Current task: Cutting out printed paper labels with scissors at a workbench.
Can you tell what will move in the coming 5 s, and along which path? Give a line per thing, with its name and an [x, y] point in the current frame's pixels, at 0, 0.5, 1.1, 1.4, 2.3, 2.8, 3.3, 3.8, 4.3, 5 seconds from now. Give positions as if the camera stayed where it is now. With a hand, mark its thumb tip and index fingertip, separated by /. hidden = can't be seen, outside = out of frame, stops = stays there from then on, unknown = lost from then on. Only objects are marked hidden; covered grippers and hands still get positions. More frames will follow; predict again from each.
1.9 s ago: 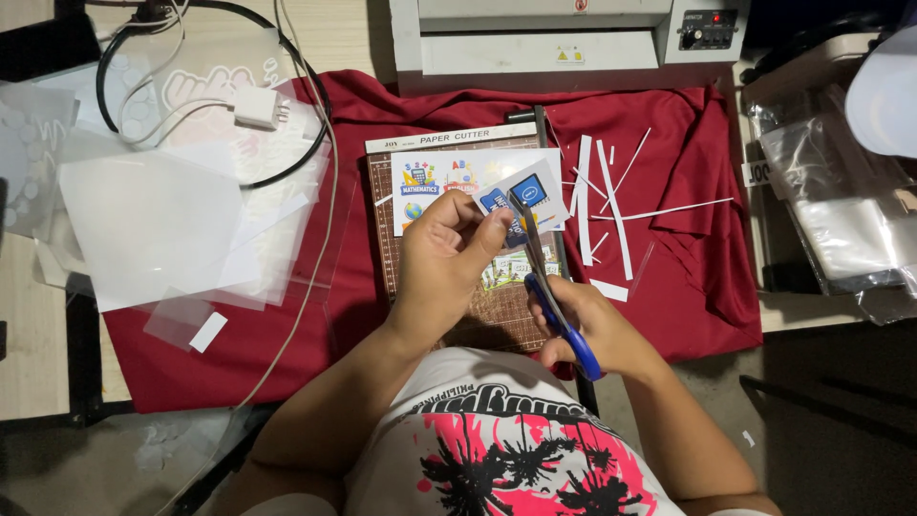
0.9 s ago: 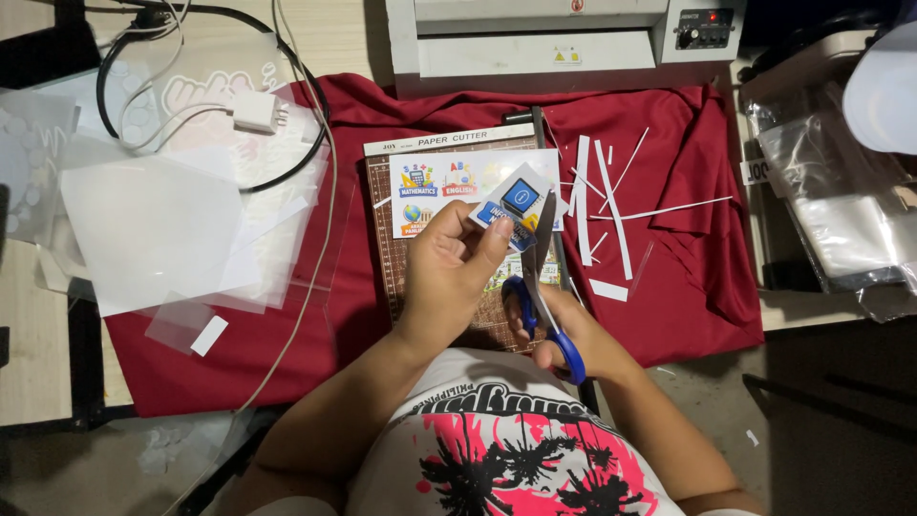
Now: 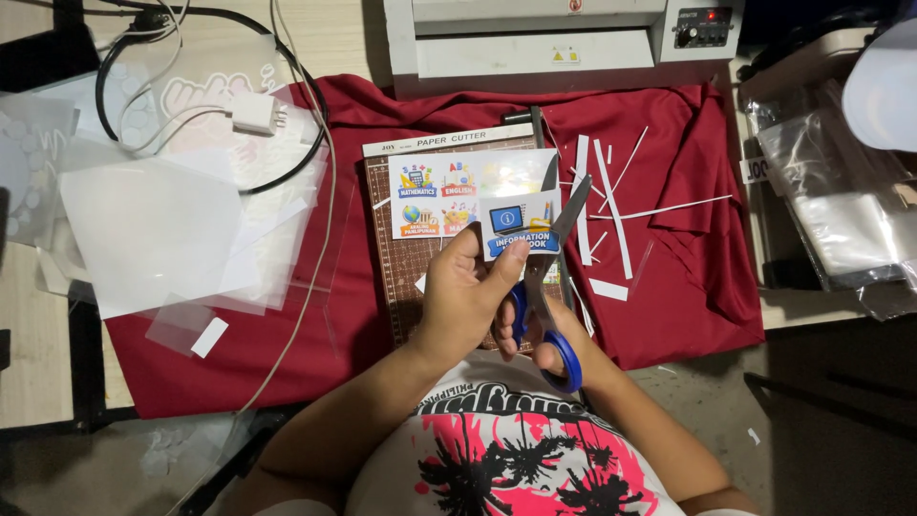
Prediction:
blue-handled scissors: [536, 280] [536, 278] [536, 278] [540, 275] [552, 272] [548, 278] [553, 278] [554, 278] [556, 277] [549, 291]
blue Information Notebook label: [520, 226] [518, 227] [517, 229] [519, 229] [537, 217] [530, 228] [531, 231] [531, 232] [524, 233] [546, 246]
left hand: [521, 250]/[526, 249] [519, 249]/[525, 248] [520, 253]/[525, 249] [518, 252]/[523, 245] [542, 275]/[528, 270] [516, 241]/[516, 232] [518, 245]/[519, 240] [517, 247]/[522, 227] [508, 239]/[515, 204] [531, 262]/[537, 240]
right hand: [551, 358]/[505, 320] [546, 358]/[503, 319] [549, 358]/[511, 315] [545, 357]/[515, 311] [564, 351]/[515, 296] [564, 367]/[513, 306] [562, 362]/[513, 277] [573, 365]/[527, 302] [571, 364]/[545, 313] [562, 368]/[511, 294]

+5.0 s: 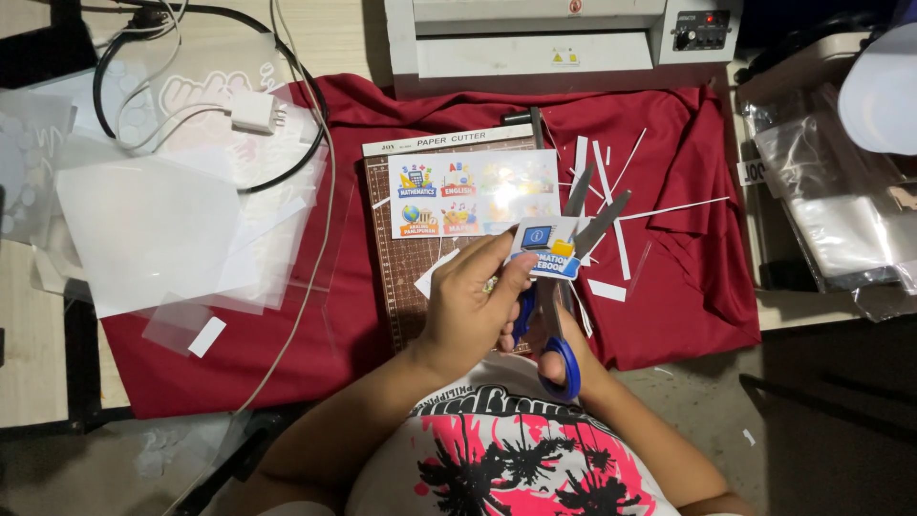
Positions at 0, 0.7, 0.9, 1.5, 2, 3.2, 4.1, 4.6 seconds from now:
blue Information Notebook label: [546, 247] [549, 246] [543, 242] [532, 237] [520, 233] [516, 222] [524, 230] [523, 230]
left hand: [531, 263]/[537, 240] [535, 262]/[538, 241] [530, 257]/[522, 219] [521, 254]/[509, 260] [511, 246]/[503, 245] [501, 222]/[499, 228] [508, 227]/[503, 235] [508, 230]/[505, 230]
right hand: [562, 368]/[510, 295] [556, 363]/[509, 298] [549, 354]/[510, 307] [559, 355]/[516, 278] [560, 354]/[532, 314] [545, 352]/[532, 321] [551, 350]/[539, 321] [548, 351]/[541, 317]

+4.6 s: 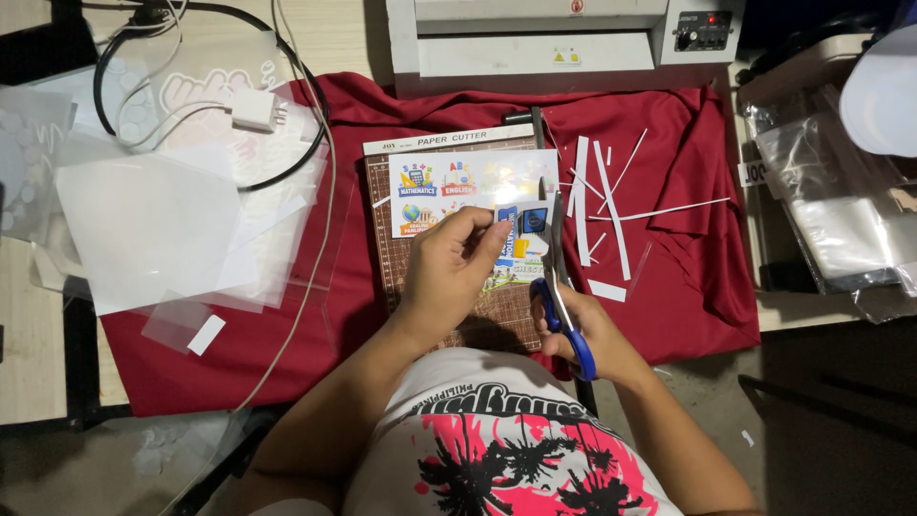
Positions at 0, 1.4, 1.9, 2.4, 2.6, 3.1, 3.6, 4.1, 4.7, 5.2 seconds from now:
blue-handled scissors: [555, 280] [541, 279] [546, 270] [644, 224] [631, 222] [605, 234] [545, 288] [525, 301] [525, 302] [530, 293]
blue Information Notebook label: [521, 231] [516, 239] [510, 235] [548, 261] [549, 268] [524, 254] [485, 225] [490, 231] [491, 233] [489, 225]
left hand: [507, 231]/[504, 231] [515, 252]/[507, 264] [505, 247]/[510, 254] [538, 268]/[536, 288] [539, 277]/[534, 291] [505, 244]/[504, 263] [491, 231]/[499, 215] [497, 239]/[501, 226] [497, 238]/[501, 225] [494, 230]/[500, 211]
right hand: [547, 352]/[540, 317] [529, 347]/[521, 318] [530, 337]/[529, 323] [607, 256]/[601, 250] [586, 262]/[583, 250] [545, 274]/[557, 263] [546, 363]/[516, 306] [532, 389]/[498, 337] [533, 378]/[501, 334] [541, 375]/[521, 332]

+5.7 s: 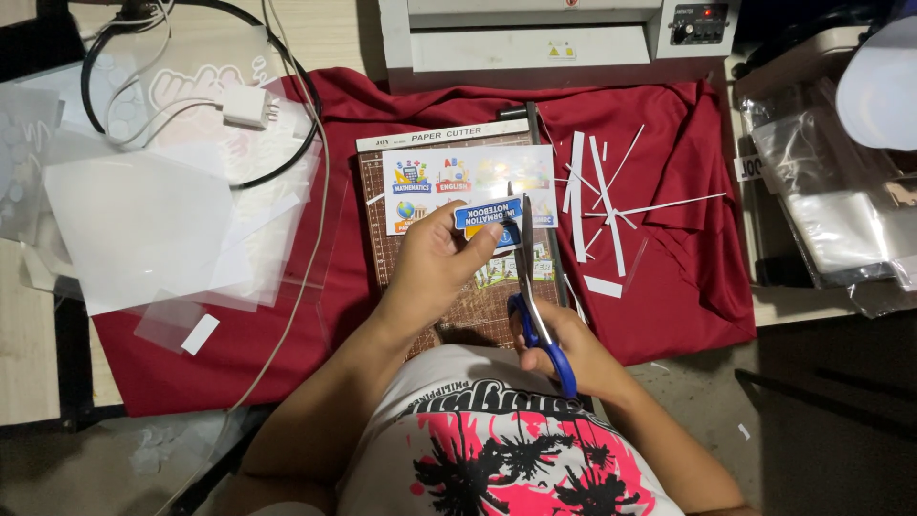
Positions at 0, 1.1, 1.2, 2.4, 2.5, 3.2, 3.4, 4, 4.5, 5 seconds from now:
blue-handled scissors: [529, 291] [537, 289] [537, 287] [536, 291] [538, 287] [552, 284] [552, 284] [547, 286] [540, 289] [548, 286]
blue Information Notebook label: [489, 222] [512, 241] [513, 242] [522, 248] [519, 245] [506, 247] [505, 247] [513, 250] stops
left hand: [498, 231]/[504, 212] [519, 251]/[526, 234] [517, 250]/[525, 235] [526, 258]/[534, 251] [522, 252]/[532, 244] [510, 253]/[511, 258] [511, 254]/[516, 257] [520, 259]/[525, 258] [519, 259]/[530, 248] [514, 267]/[523, 257]
right hand: [526, 368]/[517, 335] [547, 371]/[511, 319] [558, 368]/[515, 321] [543, 360]/[510, 318] [545, 359]/[514, 317] [564, 368]/[541, 317] [563, 364]/[541, 319] [564, 362]/[525, 320] [548, 359]/[511, 320] [558, 361]/[529, 316]

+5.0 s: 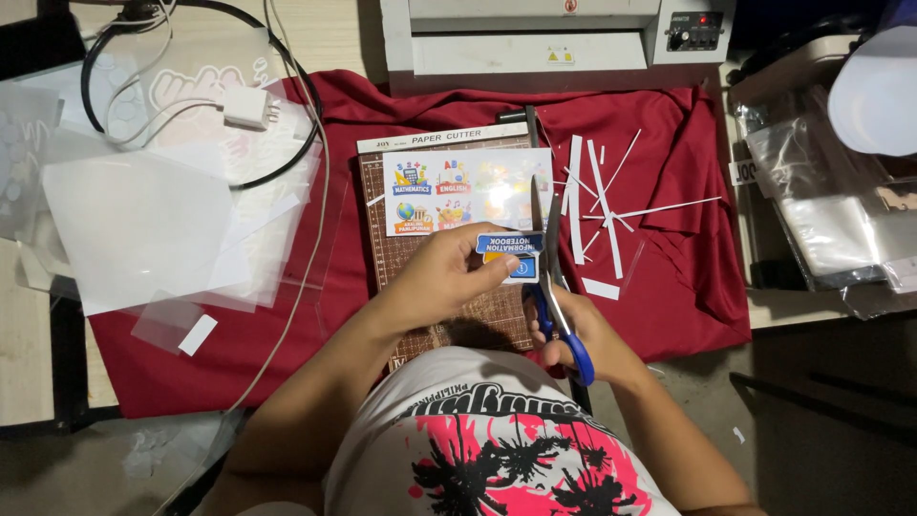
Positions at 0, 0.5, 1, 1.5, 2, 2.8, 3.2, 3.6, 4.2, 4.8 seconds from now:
blue-handled scissors: [549, 287] [558, 295] [559, 313] [569, 230] [576, 208] [632, 200] [579, 161] [562, 156] [577, 179] [536, 261]
blue Information Notebook label: [510, 255] [510, 257] [515, 252] [503, 285] [529, 253] [577, 201] [530, 167] [518, 162] stops
sheet of colorful subject labels: [468, 192] [468, 192] [468, 192] [468, 192] [468, 192] [474, 195] [454, 219] stops
left hand: [515, 267]/[524, 258] [507, 271]/[515, 264] [509, 258]/[500, 269] [494, 289]/[483, 279] [511, 259]/[503, 248] [437, 266]/[430, 237] [420, 291]/[414, 259] [453, 309]/[439, 273] [446, 309]/[443, 267] [440, 299]/[447, 266]
right hand: [558, 361]/[529, 316] [557, 368]/[550, 327] [558, 379]/[551, 348] [527, 279]/[530, 262] [532, 257]/[544, 244] [586, 217]/[598, 216] [544, 170]/[551, 172] [536, 161]/[540, 166] [546, 203]/[551, 207] [513, 285]/[517, 283]

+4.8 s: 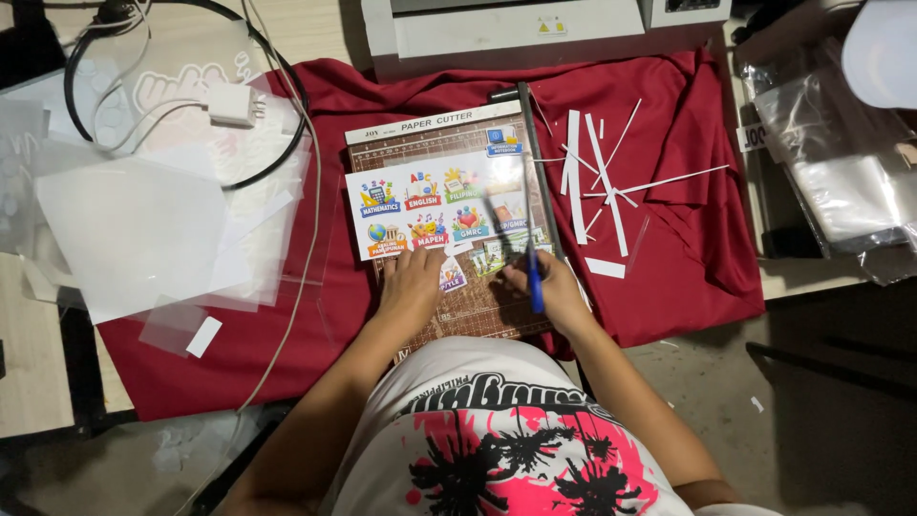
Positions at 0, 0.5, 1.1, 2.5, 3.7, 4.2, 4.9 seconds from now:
blue-handled scissors: [532, 247] [507, 252] [532, 210] [556, 215] [551, 130] [613, 137] [681, 198]
blue Information Notebook label: [503, 140] [503, 140] [503, 140] [503, 140] [513, 153] [539, 195] [562, 262]
purple EPP/TLE label: [450, 274] [467, 281] [486, 260] [493, 272] [475, 293] [475, 293] hidden
left hand: [437, 290]/[441, 256] [470, 293]/[466, 260] [481, 272]/[474, 264] [485, 268]/[486, 262] [489, 223]/[481, 210] [525, 207]/[521, 205] [542, 276]/[530, 274]
right hand: [508, 273]/[514, 271] [487, 284]/[493, 271] [503, 251]/[513, 241] [522, 252]/[532, 246] [536, 161]/[543, 148] [566, 208]/[576, 188] [585, 279]/[597, 254]

